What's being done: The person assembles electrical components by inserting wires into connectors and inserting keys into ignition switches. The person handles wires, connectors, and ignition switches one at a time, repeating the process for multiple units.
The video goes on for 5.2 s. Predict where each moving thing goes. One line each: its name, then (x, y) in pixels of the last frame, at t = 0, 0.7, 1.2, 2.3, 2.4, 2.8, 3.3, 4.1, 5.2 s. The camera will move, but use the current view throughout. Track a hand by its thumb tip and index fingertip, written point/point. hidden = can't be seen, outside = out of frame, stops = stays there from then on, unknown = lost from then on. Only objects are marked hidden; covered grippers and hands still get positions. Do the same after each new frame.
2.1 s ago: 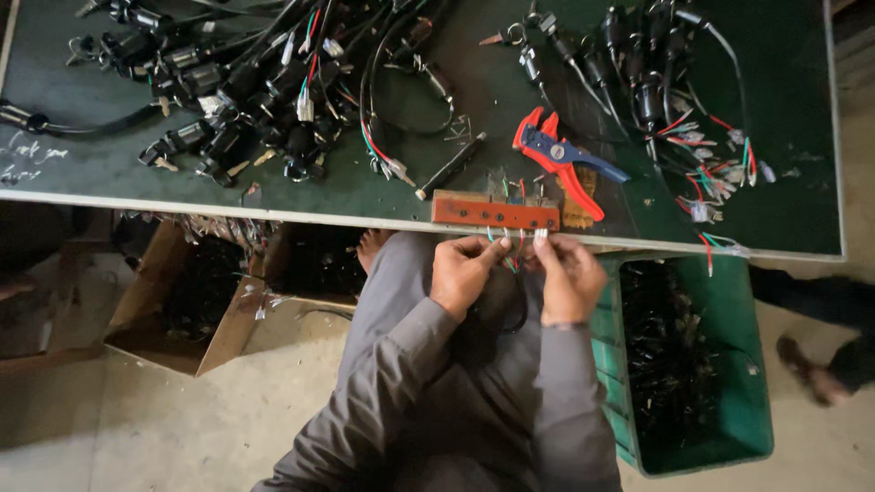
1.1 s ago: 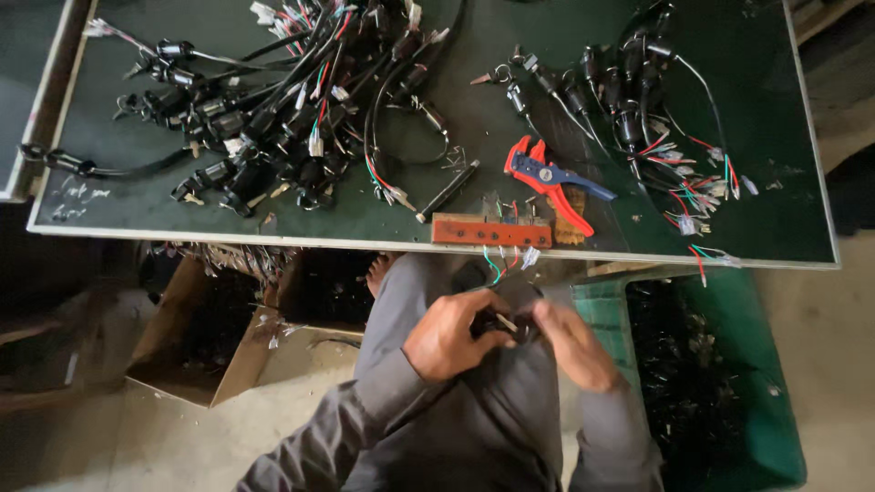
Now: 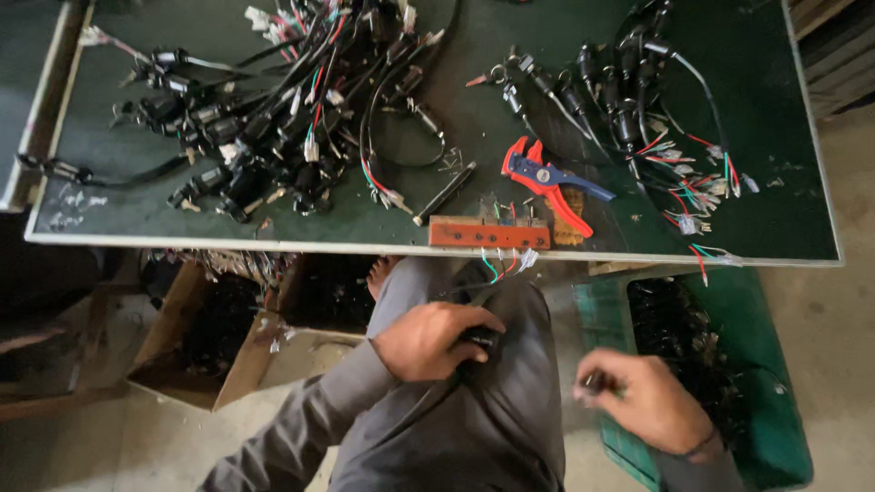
black ignition switch with cable and keys: (477, 339) (493, 340) (501, 344) hidden hidden hidden hidden hidden hidden
black ignition switch with cable and keys: hidden hidden hidden (518, 339) (515, 351) (518, 371) (474, 297) (472, 315) (445, 276)
left hand: (481, 361)/(502, 329) (488, 360)/(515, 324) (510, 362)/(499, 306) (515, 358)/(527, 330) (497, 316)/(489, 285) (514, 399)/(527, 370) (504, 308)/(499, 280) (512, 313)/(515, 301) (483, 270)/(478, 257)
right hand: (577, 391)/(574, 377) (519, 350)/(523, 342) (517, 413)/(511, 384) (690, 308)/(645, 283) (659, 306)/(621, 300) (654, 326)/(628, 328) (582, 329)/(556, 338) (533, 337)/(526, 324) (505, 267)/(507, 271)

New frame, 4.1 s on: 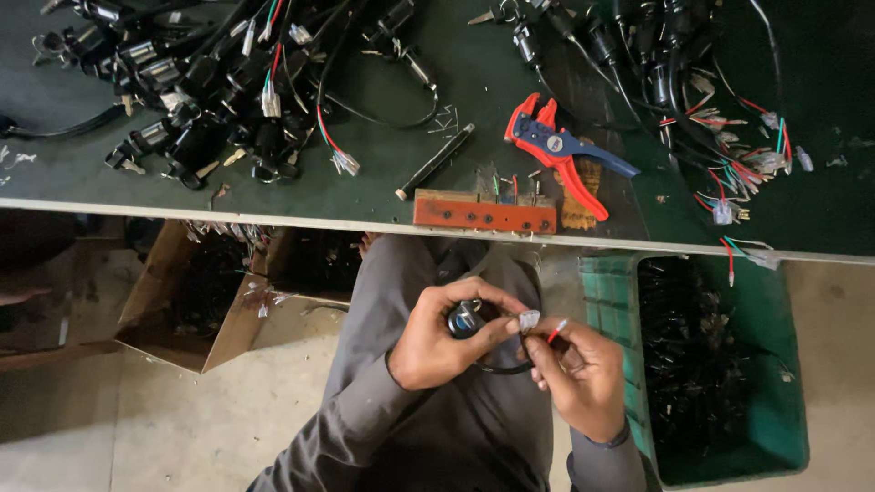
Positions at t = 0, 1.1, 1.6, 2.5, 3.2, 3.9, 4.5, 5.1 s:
black ignition switch with cable and keys: (466, 320) (441, 268) (449, 265) (444, 256) (447, 248) (460, 255) stops
left hand: (511, 326)/(517, 311) (483, 266)/(479, 250) (487, 258)/(485, 248) (482, 252)/(478, 255) (478, 236)/(478, 239) (492, 243)/(491, 253) stops
right hand: (533, 346)/(527, 331) (510, 262)/(512, 266) (503, 275)/(504, 272) (506, 254)/(512, 258) (514, 247)/(514, 240) (517, 250)/(522, 257) (539, 231)/(542, 233) (535, 250)/(537, 247)

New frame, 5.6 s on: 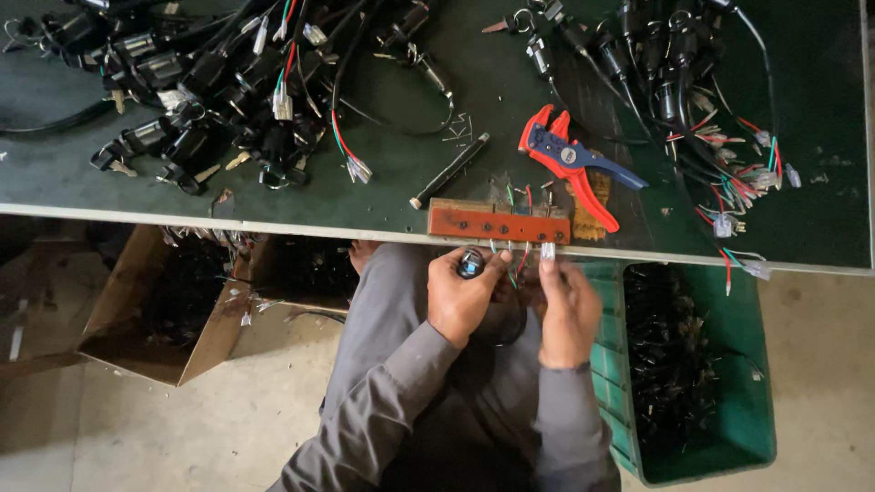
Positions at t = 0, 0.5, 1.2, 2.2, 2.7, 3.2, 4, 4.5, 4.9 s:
black ignition switch with cable and keys: (470, 265) (469, 269) (471, 265) (508, 358) (521, 359) (503, 355) (535, 378) (820, 269) hidden
black ignition switch with cable and keys: (342, 66) (342, 66) (342, 66) (342, 66) (342, 66) (342, 66) (342, 66) (342, 66) (376, 60)
left hand: (505, 256)/(499, 267) (506, 257)/(500, 268) (504, 255)/(498, 266) (514, 389)/(525, 348) (524, 387)/(530, 353) (519, 379)/(529, 340) (503, 394)/(539, 360) (446, 310)/(473, 299) (354, 93)/(361, 102)
right hand: (549, 267)/(542, 264) (544, 261)/(543, 258) (521, 269)/(510, 259) (539, 372)/(537, 383) (548, 382)/(555, 343) (644, 381)/(630, 390) (574, 355)/(556, 379) (718, 269)/(752, 227) (607, 322)/(612, 299)

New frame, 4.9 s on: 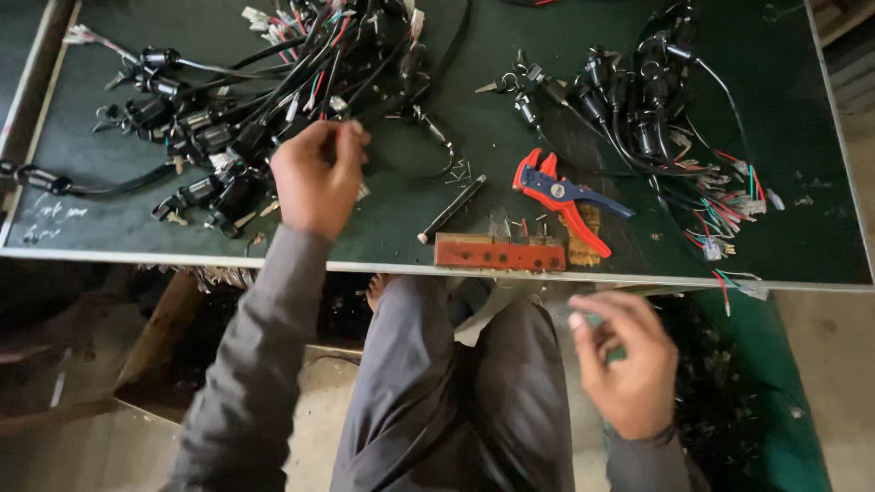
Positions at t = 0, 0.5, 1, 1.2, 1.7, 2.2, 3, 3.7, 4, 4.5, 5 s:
black ignition switch with cable and keys: (369, 112) (523, 410) (461, 383) (455, 370) (439, 373) (465, 376) (465, 317) (480, 317) stops
left hand: (354, 139)/(360, 146) (499, 411)/(524, 353) (483, 404)/(481, 367) (496, 367)/(489, 357) (480, 368)/(484, 347) (490, 347)/(490, 341) (485, 282)/(488, 282) (498, 282)/(499, 296) (497, 282)/(499, 293) (497, 279)/(500, 294) (502, 274)/(500, 295)
right hand: (578, 314)/(580, 293) (613, 369)/(583, 378) (503, 375)/(495, 378) (485, 393)/(490, 395) (521, 356)/(526, 340) (500, 401)/(503, 360) (508, 279)/(513, 278) (520, 283)/(522, 288) (519, 279)/(519, 284) (513, 245)/(518, 246) (542, 269)/(543, 265)

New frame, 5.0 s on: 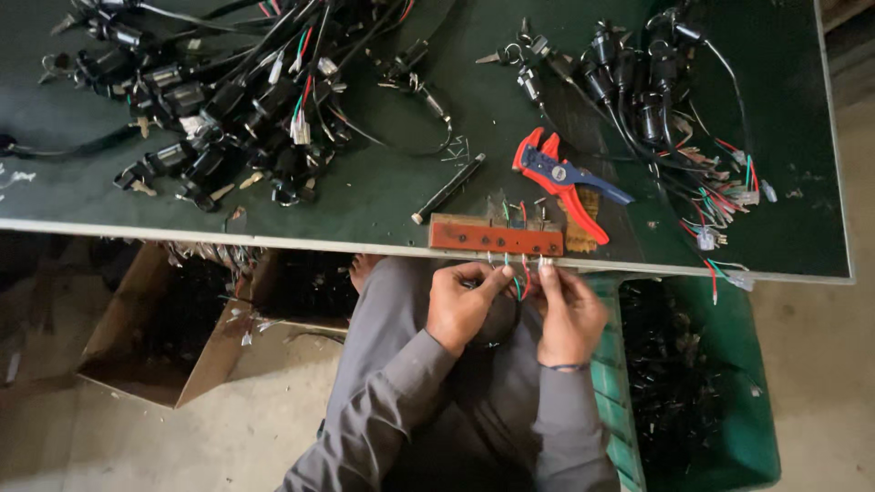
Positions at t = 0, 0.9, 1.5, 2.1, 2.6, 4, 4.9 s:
black ignition switch with cable and keys: (489, 309) (489, 311) (474, 364) (508, 366) (508, 352) (522, 370) (527, 362)
left hand: (509, 270)/(504, 291) (508, 270)/(503, 289) (538, 438)/(573, 379) (534, 407)/(531, 355) (527, 380)/(525, 328) (513, 406)/(530, 367) (504, 392)/(537, 362)
right hand: (547, 266)/(548, 262) (541, 285)/(531, 288) (516, 273)/(500, 275) (537, 384)/(542, 367) (543, 369)/(547, 351) (537, 381)/(541, 381) (555, 363)/(543, 394)

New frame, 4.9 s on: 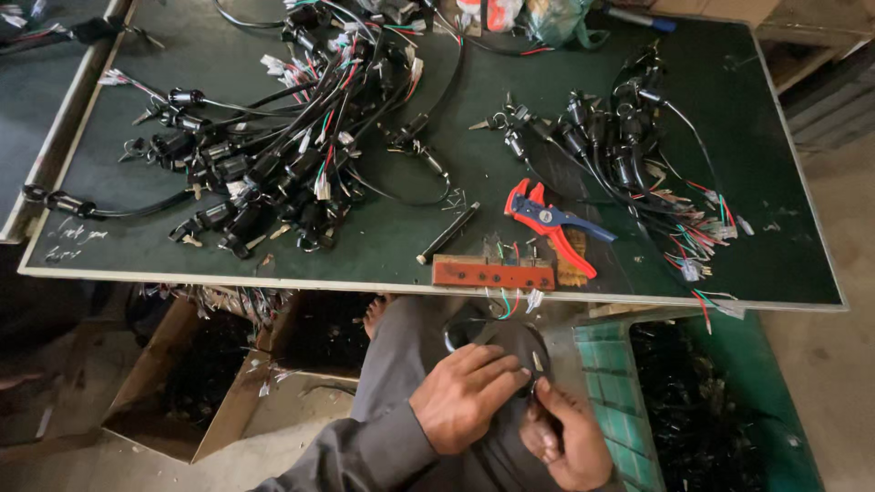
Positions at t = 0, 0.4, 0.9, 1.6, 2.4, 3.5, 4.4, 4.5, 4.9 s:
black ignition switch with cable and keys: (520, 379) (497, 454) (495, 430) (414, 412) (457, 391) (454, 331) (459, 309) (461, 315) (468, 314)
left hand: (496, 401)/(522, 369) outside/(485, 433) (460, 456)/(488, 410) (446, 399)/(443, 397) (496, 390)/(490, 383) (489, 320)/(486, 324) (486, 300)/(486, 307) (491, 298)/(496, 307) (500, 304)/(498, 318)
right hand: (550, 383)/(542, 415) (544, 403)/(523, 427) (514, 440)/(512, 415) (564, 385)/(547, 377) (527, 405)/(522, 393) (523, 326)/(526, 328) (517, 304)/(518, 297) (517, 300)/(519, 294) (517, 297)/(522, 298)

